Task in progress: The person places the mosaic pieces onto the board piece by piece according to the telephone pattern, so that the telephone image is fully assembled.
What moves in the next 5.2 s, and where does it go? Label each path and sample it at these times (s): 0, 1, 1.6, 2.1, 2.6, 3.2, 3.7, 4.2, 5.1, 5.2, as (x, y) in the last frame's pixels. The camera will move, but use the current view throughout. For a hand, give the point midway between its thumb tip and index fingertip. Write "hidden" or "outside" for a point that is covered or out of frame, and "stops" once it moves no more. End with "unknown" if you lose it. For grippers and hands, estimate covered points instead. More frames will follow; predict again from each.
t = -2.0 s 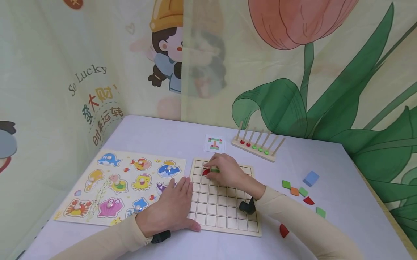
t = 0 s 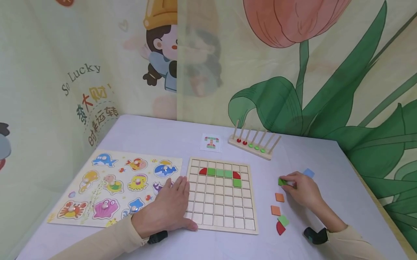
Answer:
green square tile: (281, 181) (247, 178) (208, 182) (203, 180) stops
right hand: (282, 184) (245, 180) (205, 183) (199, 180) (199, 179) (202, 181) (229, 188) (263, 192) (276, 200) (276, 200)

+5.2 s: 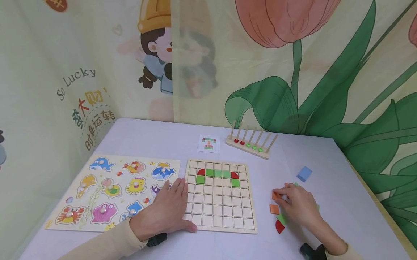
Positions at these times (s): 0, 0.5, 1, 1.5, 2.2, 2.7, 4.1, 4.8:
orange square tile: (276, 196) (267, 193) (228, 183) (219, 182) stops
right hand: (274, 199) (264, 193) (227, 185) (215, 183) (214, 182) (223, 185) (270, 211) (267, 206)

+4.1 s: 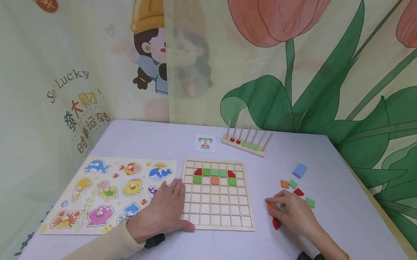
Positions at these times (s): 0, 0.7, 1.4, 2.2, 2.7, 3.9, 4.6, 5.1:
orange square tile: (270, 207) (267, 201) (224, 191) (215, 189) stops
right hand: (266, 208) (264, 204) (221, 194) (211, 190) (212, 190) (271, 183) (284, 186) (282, 187)

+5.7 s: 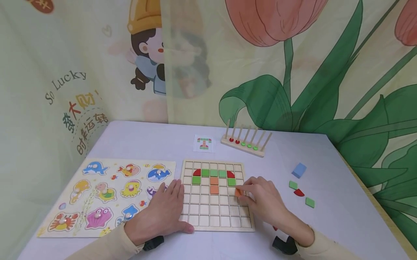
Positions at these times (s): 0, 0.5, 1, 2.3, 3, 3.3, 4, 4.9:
orange square tile: (238, 193) (215, 198) stops
red quarter-circle tile: (275, 227) (275, 227) (275, 227) (275, 227) (275, 227) (276, 223) (272, 219) (260, 215)
right hand: (237, 194) (213, 200) (212, 201) (248, 194) (269, 216) (271, 225) (268, 222) (258, 217)

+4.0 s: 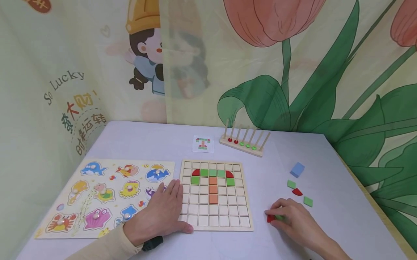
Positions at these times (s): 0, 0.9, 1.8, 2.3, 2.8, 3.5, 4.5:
red quarter-circle tile: (270, 218) (259, 214) (209, 195) (204, 199) stops
right hand: (267, 221) (257, 216) (207, 197) (201, 202) (201, 201) (210, 197) (276, 190)

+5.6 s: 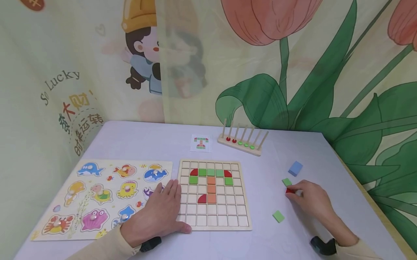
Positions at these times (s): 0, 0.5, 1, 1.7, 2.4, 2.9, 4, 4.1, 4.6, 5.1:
red quarter-circle tile: (290, 191) (274, 193) (271, 192) (269, 193) (247, 191) (224, 197) (221, 199) stops
right hand: (287, 195) (272, 196) (271, 194) (266, 195) (244, 192) (220, 199) (217, 201) (217, 201) (238, 197) (271, 211)

